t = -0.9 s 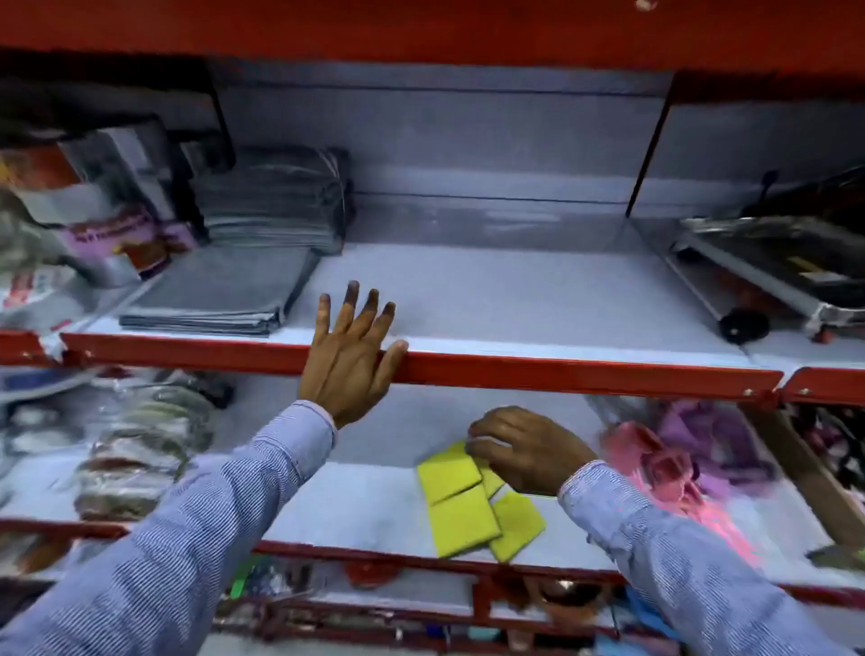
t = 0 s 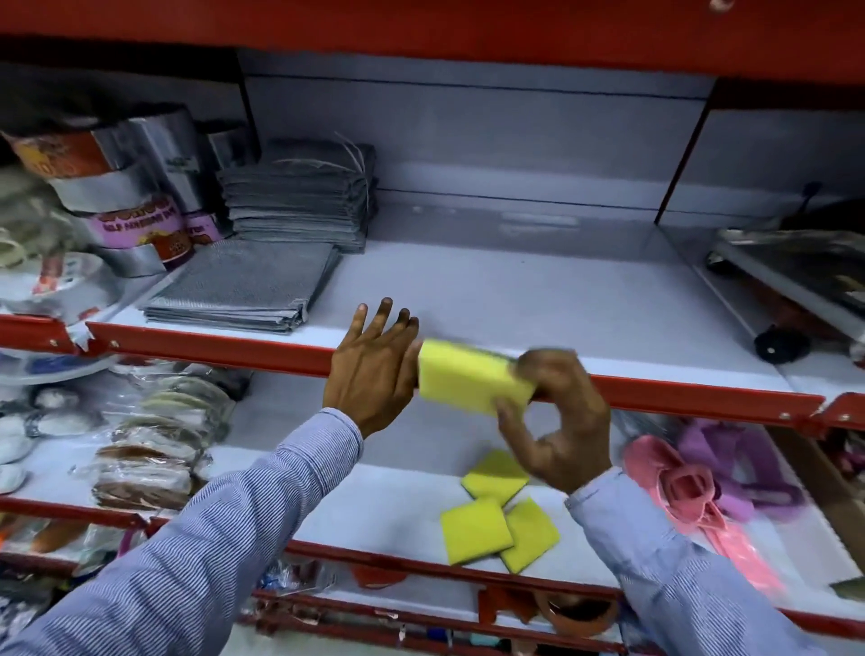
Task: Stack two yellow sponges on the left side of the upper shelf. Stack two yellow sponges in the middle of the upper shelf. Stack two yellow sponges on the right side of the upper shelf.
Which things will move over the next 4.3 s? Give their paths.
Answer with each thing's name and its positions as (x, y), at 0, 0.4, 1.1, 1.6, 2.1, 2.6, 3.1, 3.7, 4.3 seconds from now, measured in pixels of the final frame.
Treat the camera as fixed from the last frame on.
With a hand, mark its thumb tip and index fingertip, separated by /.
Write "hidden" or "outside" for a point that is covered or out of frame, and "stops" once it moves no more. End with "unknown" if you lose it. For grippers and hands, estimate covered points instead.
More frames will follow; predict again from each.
yellow sponge: (473, 377) (445, 326) stops
yellow sponge: (476, 530) (476, 530) (472, 531) (488, 419) (495, 326) (502, 321) stops
yellow sponge: (528, 536) (528, 536) (528, 536) (528, 536) (528, 536) (528, 536) (510, 485) (572, 326) (571, 331)
right hand: (502, 393)/(515, 364) (466, 318)/(485, 333) (505, 557)/(470, 490) (500, 452)/(506, 395) (487, 328)/(503, 326) (517, 486)/(519, 459) (499, 522)/(514, 454) (562, 357)/(557, 301) (497, 482)/(499, 439)

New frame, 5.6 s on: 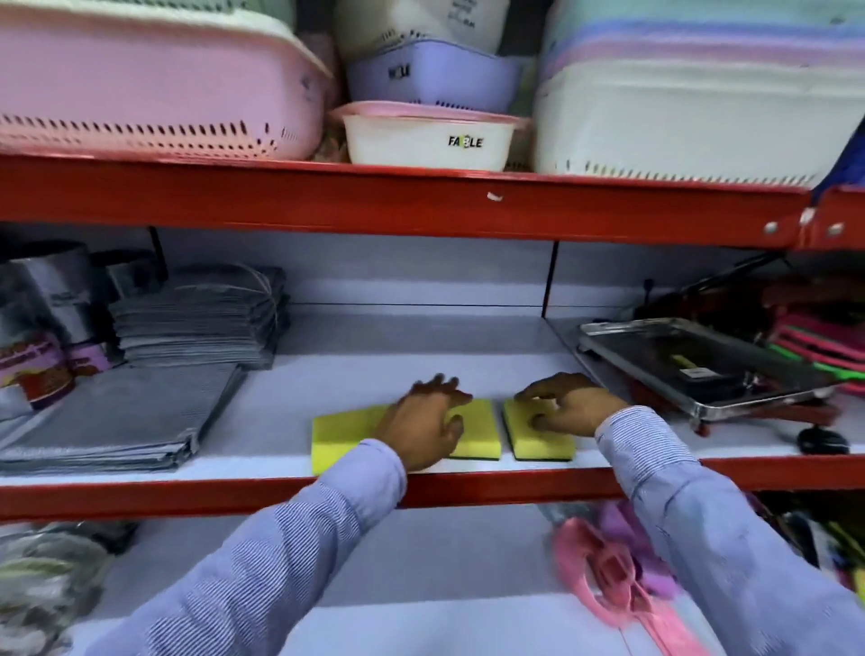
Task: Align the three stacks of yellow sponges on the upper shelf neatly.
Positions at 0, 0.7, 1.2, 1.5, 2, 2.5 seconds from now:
yellow sponge: (341, 440) (341, 440) (341, 440) (341, 440) (337, 446) (354, 451)
yellow sponge: (380, 421) (380, 421) (402, 443) (422, 447) (415, 445) (415, 445)
yellow sponge: (472, 429) (481, 443) (475, 445) stops
yellow sponge: (537, 429) (541, 444) (523, 439) (521, 440) (516, 443) (511, 445)
left hand: (459, 418)/(467, 391) (485, 456)/(486, 429) (402, 443)/(405, 410) (423, 451)/(428, 417) (336, 440)/(354, 410) (360, 448)/(375, 410)
right hand: (536, 431)/(516, 401) (533, 445)/(512, 423) (493, 444)/(496, 426) (490, 445)/(494, 429) (490, 448)/(492, 430) (496, 445)/(492, 419)

